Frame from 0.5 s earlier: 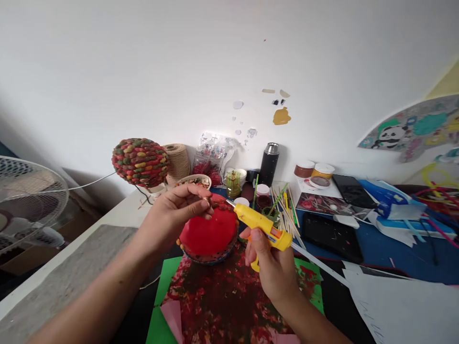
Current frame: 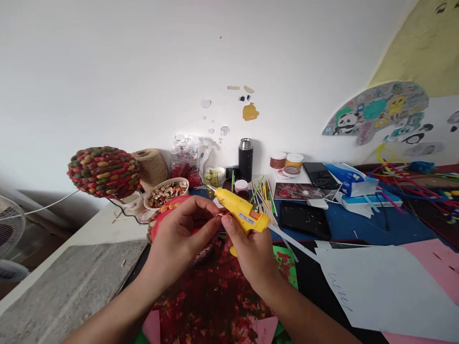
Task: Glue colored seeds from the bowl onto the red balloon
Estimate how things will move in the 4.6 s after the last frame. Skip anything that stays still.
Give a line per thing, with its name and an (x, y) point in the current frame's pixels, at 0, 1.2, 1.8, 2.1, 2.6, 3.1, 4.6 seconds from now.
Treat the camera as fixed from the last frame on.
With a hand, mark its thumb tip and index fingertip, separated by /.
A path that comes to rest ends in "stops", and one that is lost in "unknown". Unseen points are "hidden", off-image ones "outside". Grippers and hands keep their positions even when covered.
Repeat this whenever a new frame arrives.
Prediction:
yellow hot glue gun: (241, 210) (239, 210) (252, 199) (251, 200) (258, 197) (241, 204) (229, 219)
dark painted seed shell: (220, 215) (219, 226) (225, 236) (227, 237) (239, 268) (169, 193) (187, 204)
left hand: (227, 218)/(218, 213) (222, 228)/(217, 212) (229, 239)/(225, 234) (231, 240)/(230, 236) (247, 283)/(246, 274) (171, 197)/(160, 187) (190, 207)/(184, 199)
right hand: (220, 213)/(221, 222) (221, 211)/(218, 227) (253, 194)/(225, 209) (252, 196)/(224, 207) (259, 188)/(233, 204) (239, 201)/(220, 219) (220, 219)/(218, 247)

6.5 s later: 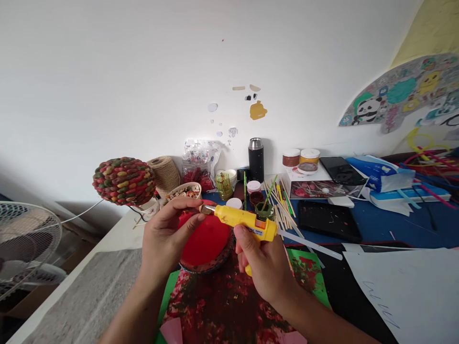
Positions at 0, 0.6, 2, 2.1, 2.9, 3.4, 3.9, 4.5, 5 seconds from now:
yellow hot glue gun: (245, 221) (245, 221) (244, 221) (245, 221) (243, 222) (242, 223) (243, 222) (251, 216) (254, 213)
dark painted seed shell: (203, 209) (201, 208) (199, 208) (200, 208) (198, 208) (198, 208) (197, 207) (141, 196) (143, 209)
left hand: (206, 212)/(201, 203) (203, 212)/(197, 201) (198, 211)/(192, 203) (198, 210)/(192, 203) (198, 210)/(191, 203) (198, 209)/(190, 202) (197, 210)/(190, 202) (149, 200)/(124, 196) (143, 213)/(130, 203)
right hand: (236, 221)/(239, 253) (235, 221)/(239, 254) (234, 221)/(239, 254) (234, 221)/(239, 255) (232, 221)/(237, 254) (232, 223)/(237, 256) (234, 221)/(239, 254) (240, 216)/(239, 245) (245, 212)/(240, 241)

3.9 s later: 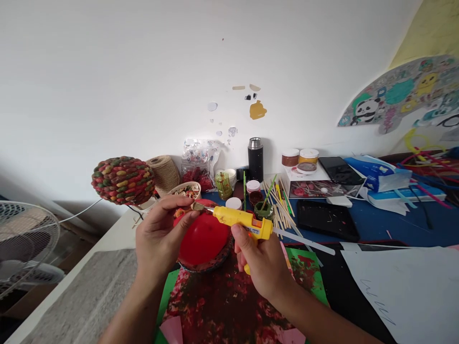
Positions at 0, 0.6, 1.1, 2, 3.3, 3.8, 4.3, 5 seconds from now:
yellow hot glue gun: (243, 221) (250, 215) (254, 213) (250, 214) (245, 217) (244, 218) (245, 219) (252, 222)
dark painted seed shell: (197, 206) (142, 195) (144, 208) (177, 218) (183, 217) (184, 217) stops
left hand: (197, 209)/(190, 202) (150, 200)/(125, 195) (143, 213)/(130, 202) (179, 217)/(182, 219) (182, 216)/(186, 218) stops
right hand: (234, 220)/(238, 253) (240, 215)/(239, 244) (245, 212)/(240, 240) (240, 213)/(236, 240) (236, 217)/(230, 241) (236, 219)/(230, 241) (234, 219)/(230, 241) (235, 222)/(235, 242)

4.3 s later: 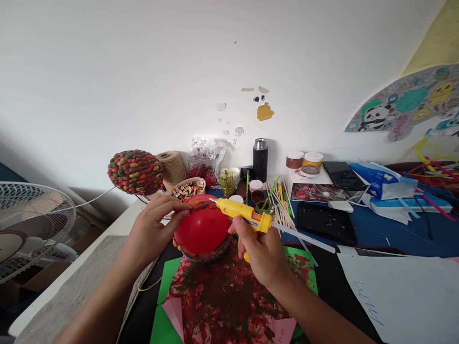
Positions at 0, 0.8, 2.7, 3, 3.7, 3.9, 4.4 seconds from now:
yellow hot glue gun: (245, 214) (251, 217) hidden hidden hidden (248, 233) (246, 228)

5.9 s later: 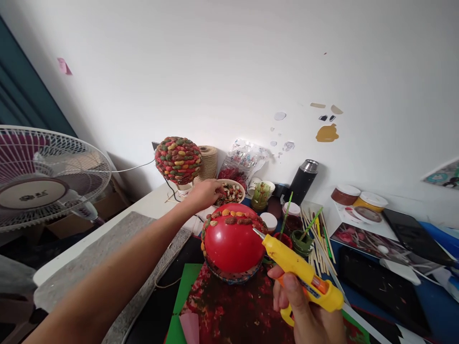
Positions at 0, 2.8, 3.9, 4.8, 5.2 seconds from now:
yellow hot glue gun: (300, 270) (290, 273) (318, 265) (317, 257) (341, 252)
pale greenish seed shell: hidden (227, 182) (288, 279) (272, 253) (295, 241)
left hand: (224, 196)/(224, 189) (231, 187)/(226, 182) (289, 276)/(273, 270) (278, 252)/(270, 241) (305, 243)/(291, 231)
right hand: (282, 269)/(269, 279) (276, 276)/(260, 276) (303, 265)/(280, 277) (305, 257)/(283, 275) (348, 252)/(303, 270)

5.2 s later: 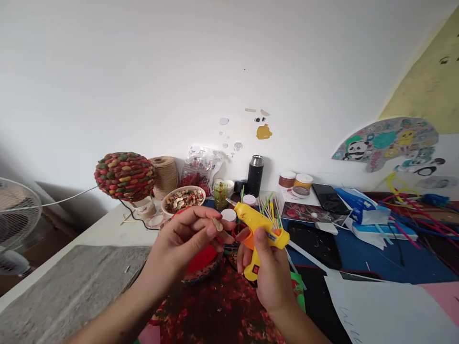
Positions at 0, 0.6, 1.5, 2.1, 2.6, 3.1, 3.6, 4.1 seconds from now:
yellow hot glue gun: (260, 225) (264, 223) (260, 221) (244, 241) (241, 243) (241, 242) (239, 244) (243, 238)
pale greenish seed shell: (218, 226) (234, 248) (208, 225) (193, 211) (198, 215) (197, 217) stops
left hand: (219, 224)/(220, 219) (230, 250)/(238, 245) (231, 285)/(248, 279) (192, 213)/(190, 205) (198, 215)/(195, 210) (198, 219)/(192, 217) (197, 218)/(192, 217) (195, 221)/(193, 225)
right hand: (258, 222)/(240, 248) (264, 218)/(234, 226) (259, 216)/(232, 231) (234, 243)/(217, 256) (231, 245)/(218, 266) (232, 243)/(218, 264) (229, 245)/(219, 267) (235, 237)/(218, 259)

